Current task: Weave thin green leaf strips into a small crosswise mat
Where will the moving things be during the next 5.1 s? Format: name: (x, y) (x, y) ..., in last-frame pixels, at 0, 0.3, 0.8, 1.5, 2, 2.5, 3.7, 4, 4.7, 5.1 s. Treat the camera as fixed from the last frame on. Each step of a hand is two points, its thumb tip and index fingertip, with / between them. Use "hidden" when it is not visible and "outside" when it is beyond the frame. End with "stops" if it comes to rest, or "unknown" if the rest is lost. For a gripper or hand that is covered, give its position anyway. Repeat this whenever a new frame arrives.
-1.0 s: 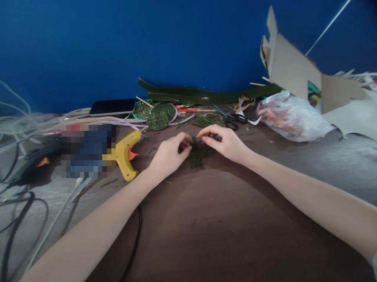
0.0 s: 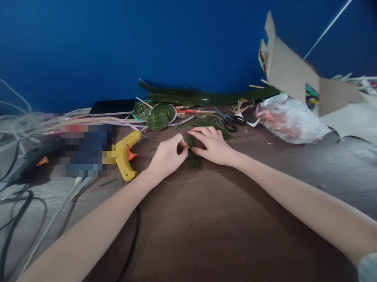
right hand: (193, 148)/(186, 135) (194, 149)/(189, 137) (194, 149)/(189, 134) (195, 143)/(190, 136) (196, 142)/(191, 136) (195, 138)/(193, 141) (196, 139)/(194, 131) (188, 142)/(192, 140) (189, 147)/(197, 149) (190, 153)/(197, 154)

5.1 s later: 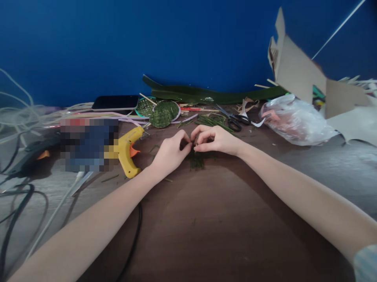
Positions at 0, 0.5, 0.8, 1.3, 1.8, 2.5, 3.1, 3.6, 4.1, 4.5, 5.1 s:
left hand: (189, 145)/(188, 146) (185, 149)/(191, 147) (185, 151)/(192, 149) (187, 151)/(194, 150) (186, 151)/(190, 149) (187, 150)/(191, 149) (187, 151)/(190, 147) (186, 151)/(194, 148) (188, 151)/(194, 149) (191, 151)/(198, 147) (190, 150)/(195, 147)
right hand: (194, 151)/(201, 152) (195, 140)/(193, 143) (197, 140)/(197, 136) (199, 147)/(194, 142) (200, 148)/(196, 143) (194, 145)/(199, 145) (196, 147)/(197, 138) (199, 147)/(198, 136) (199, 136)/(200, 128) (200, 133)/(195, 128) (202, 133)/(198, 130)

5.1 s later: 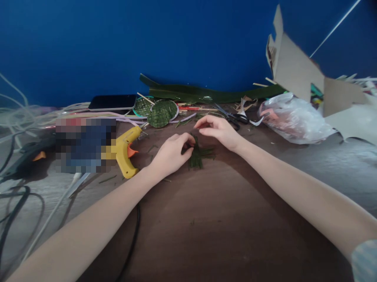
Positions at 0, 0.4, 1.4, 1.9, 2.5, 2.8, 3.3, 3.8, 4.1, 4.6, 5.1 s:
right hand: (200, 133)/(197, 129) (196, 145)/(196, 137) (197, 147)/(196, 138) (197, 147)/(196, 138) (197, 145)/(197, 138) (197, 145)/(196, 138) (197, 145)/(197, 140) (198, 145)/(198, 141) (202, 143)/(200, 141) (198, 145)/(200, 138) (199, 140)/(201, 134)

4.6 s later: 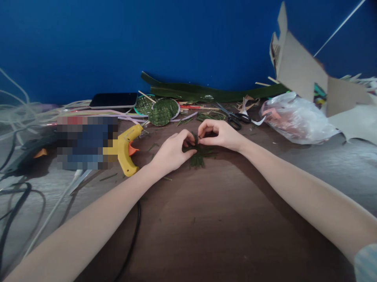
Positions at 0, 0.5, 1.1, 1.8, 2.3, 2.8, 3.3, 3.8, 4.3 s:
left hand: (193, 152)/(193, 145) (194, 152)/(196, 147) (194, 151)/(197, 148) (193, 152)/(194, 148) (194, 151)/(196, 148) (181, 145)/(189, 144) (184, 149)/(184, 143) stops
right hand: (199, 144)/(201, 137) (200, 139)/(203, 133) (201, 134)/(203, 129) (203, 144)/(200, 136) (205, 144)/(200, 136) (198, 146)/(199, 141) (198, 148)/(199, 141) (198, 149)/(196, 143) (197, 149)/(196, 143)

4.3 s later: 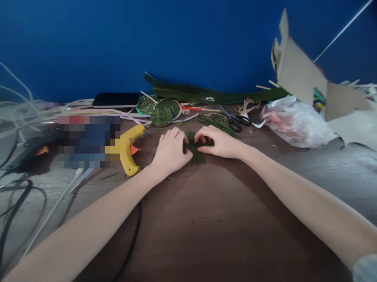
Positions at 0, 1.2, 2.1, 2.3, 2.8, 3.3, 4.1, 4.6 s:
small woven green leaf mat: (195, 149) (197, 151) (199, 156) stops
thin green leaf strip: hidden hidden hidden (209, 123) (210, 116) (208, 112) (195, 128) (189, 138)
left hand: (185, 150)/(186, 145) (189, 149)/(190, 145) (197, 153)/(201, 154) (188, 141)/(196, 145) (181, 138)/(189, 141) (181, 138)/(189, 141) (193, 153)/(189, 140) (193, 153)/(188, 141)
right hand: (198, 150)/(197, 144) (202, 145)/(201, 143) (221, 121)/(220, 122) (214, 124)/(219, 126) (218, 120)/(217, 121) (218, 118)/(218, 117) (208, 129)/(203, 128) (203, 136)/(192, 140)

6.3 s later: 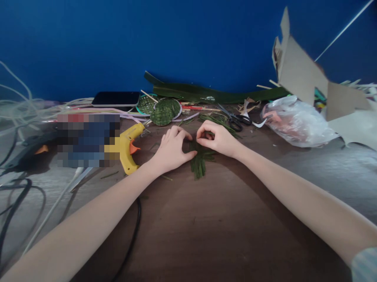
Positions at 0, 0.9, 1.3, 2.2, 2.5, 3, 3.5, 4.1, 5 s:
thin green leaf strip: (194, 141) (192, 141) (192, 141) (192, 142) (195, 133) (197, 132) (198, 136) (196, 144) (198, 148)
right hand: (198, 141)/(200, 141) (196, 143)/(197, 139) (196, 144)/(194, 137) (195, 145)/(194, 138) (202, 131)/(196, 135) (202, 132)/(203, 133) (203, 137)/(205, 139) (200, 145)/(204, 146) (204, 149)/(204, 149)

